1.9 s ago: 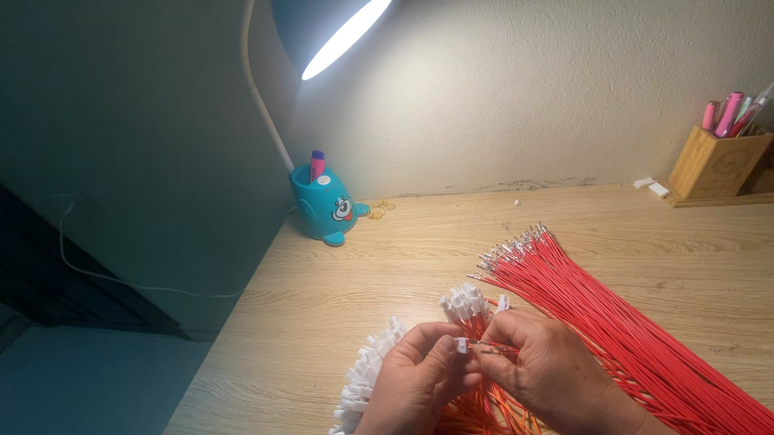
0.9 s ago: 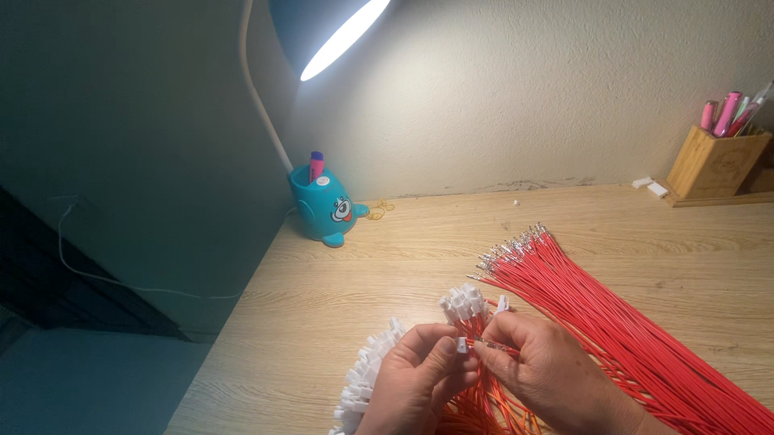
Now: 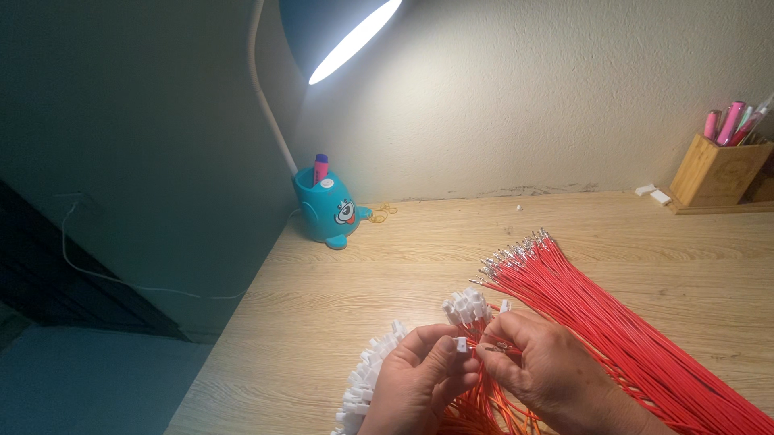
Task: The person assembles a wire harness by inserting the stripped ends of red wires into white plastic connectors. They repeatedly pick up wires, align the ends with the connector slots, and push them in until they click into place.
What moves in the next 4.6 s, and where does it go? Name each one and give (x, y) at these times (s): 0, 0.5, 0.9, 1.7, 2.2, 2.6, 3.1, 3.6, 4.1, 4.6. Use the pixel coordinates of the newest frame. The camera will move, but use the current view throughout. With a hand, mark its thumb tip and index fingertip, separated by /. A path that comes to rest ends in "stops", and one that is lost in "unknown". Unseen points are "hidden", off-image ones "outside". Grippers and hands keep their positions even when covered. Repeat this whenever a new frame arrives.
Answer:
left hand: (452, 341)/(455, 334) (456, 342)/(457, 338) (453, 338)/(459, 335) (454, 339)/(460, 334) (455, 340)/(460, 336) (453, 339)/(454, 334) (449, 335)/(451, 332) (448, 334)/(452, 333) (453, 337)/(460, 329) (469, 343)/(474, 335)
right hand: (481, 353)/(492, 359) (483, 358)/(496, 364) (487, 365)/(495, 364) (488, 366)/(498, 363) (487, 363)/(492, 361) (479, 349)/(487, 361) (488, 349)/(500, 360) (498, 346)/(506, 354) (492, 347)/(503, 353) (488, 348)/(491, 349)

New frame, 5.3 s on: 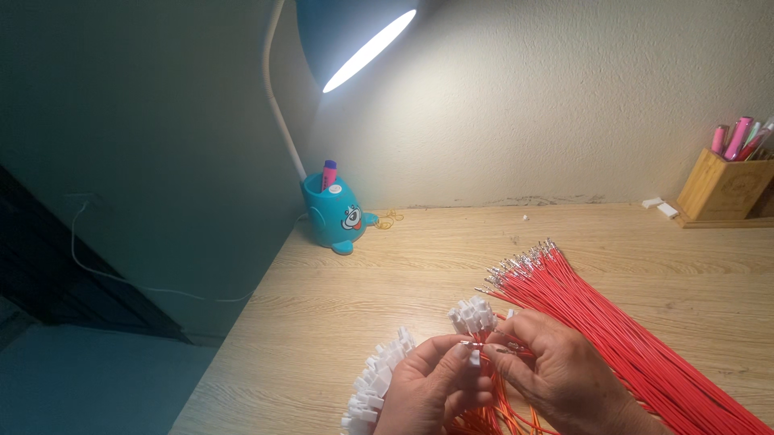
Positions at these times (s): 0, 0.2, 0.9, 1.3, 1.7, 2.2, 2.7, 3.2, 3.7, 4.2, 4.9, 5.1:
small bunch of red wires with metal tips: (508, 349) (510, 348) (504, 361) (506, 357) (507, 360) (505, 360) (506, 356) (502, 320) (469, 341) (464, 355) (482, 334) (482, 336)
left hand: (470, 347)/(475, 345) (454, 343)/(461, 335) (455, 343)/(464, 336) (455, 345)/(464, 336) (456, 344)/(464, 337) (466, 348)/(475, 343) (460, 347)/(462, 342) (470, 341)/(469, 341) (500, 310)/(488, 306) (418, 359)/(399, 348) (452, 335)/(454, 336) (452, 336)/(454, 324)
right hand: (490, 353)/(492, 350) (493, 351)/(495, 352) (488, 366)/(502, 372) (487, 363)/(501, 370) (485, 367)/(490, 369) (483, 366)/(498, 369) (489, 358)/(497, 366) (496, 333)/(484, 342) (473, 357)/(465, 356) (468, 375)/(462, 380) (478, 348)/(478, 361) (480, 349)/(479, 366)

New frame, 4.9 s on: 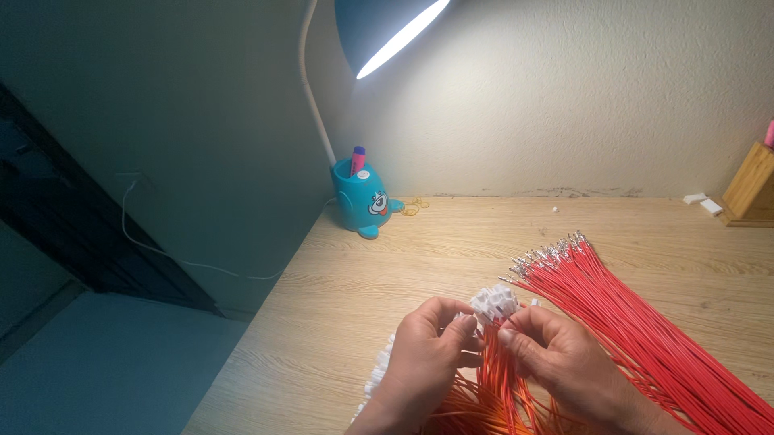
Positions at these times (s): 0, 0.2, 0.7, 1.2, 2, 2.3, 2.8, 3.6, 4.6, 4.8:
white plastic connector with wires: (463, 319) (474, 321) (475, 324) (477, 328) (483, 332) (483, 332) (480, 330) (485, 328) hidden hidden
small bunch of red wires with metal tips: (504, 319) (505, 321) (498, 344) (511, 348) (512, 353) (513, 353) (510, 348) (549, 296) (484, 338) (489, 337)
left hand: (475, 318)/(477, 319) (475, 319)/(477, 308) (466, 317)/(471, 311) (470, 320)/(474, 314) (482, 328)/(488, 319) (482, 328)/(489, 317) (476, 327)/(480, 315) (486, 324)/(477, 309) (431, 327)/(433, 315) (443, 326)/(462, 310)
right hand: (500, 332)/(500, 345) (502, 333)/(501, 349) (506, 352)/(515, 366) (506, 355)/(517, 363) (498, 359)/(509, 358) (503, 361)/(513, 360) (497, 356)/(503, 349) (534, 309)/(511, 303) (498, 357)/(487, 353) (501, 353)/(485, 349)

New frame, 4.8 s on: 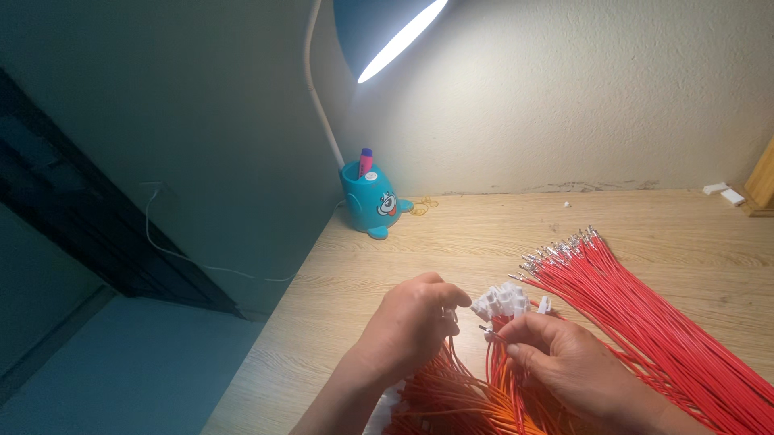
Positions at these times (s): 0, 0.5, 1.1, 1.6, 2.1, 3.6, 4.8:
white plastic connector with wires: (449, 315) (465, 323) (485, 334) (473, 329) (472, 325) stops
small bunch of red wires with metal tips: (496, 335) (500, 332) (508, 333) (534, 283) (522, 328) (508, 331) (507, 333)
left hand: (449, 324)/(468, 308) (466, 328)/(452, 319) (508, 337)/(507, 335) (494, 326)/(494, 331) (493, 331)/(493, 322) (468, 314)/(473, 308) (469, 316)/(472, 309)
right hand: (508, 350)/(492, 347) (509, 346)/(499, 341) (505, 341)/(505, 336) (540, 296)/(542, 287) (516, 339)/(519, 346) (508, 343)/(520, 362) (510, 344)/(522, 364)

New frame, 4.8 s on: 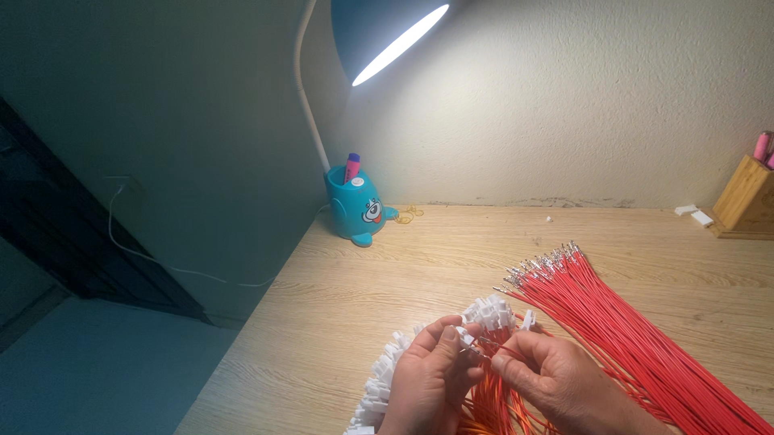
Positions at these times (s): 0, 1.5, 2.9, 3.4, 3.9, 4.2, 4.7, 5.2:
white plastic connector with wires: (464, 338) (471, 344) (482, 341) hidden hidden hidden hidden hidden
small bunch of red wires with metal tips: (493, 348) (495, 352) (500, 331) (481, 338) (476, 341) (481, 342) (477, 343) (479, 358)
left hand: (456, 330)/(459, 323) (464, 339)/(465, 328) (478, 339)/(478, 326) (456, 287)/(456, 280) (433, 337)/(415, 344) (471, 330)/(469, 329) (460, 335)/(457, 325) (456, 333)/(455, 327)
right hand: (496, 359)/(508, 380) (493, 360)/(497, 376) (501, 339)/(493, 346) (484, 355)/(466, 344) (484, 361)/(465, 355) (480, 360)/(460, 351) (485, 357)/(468, 354) (485, 366)/(483, 376)

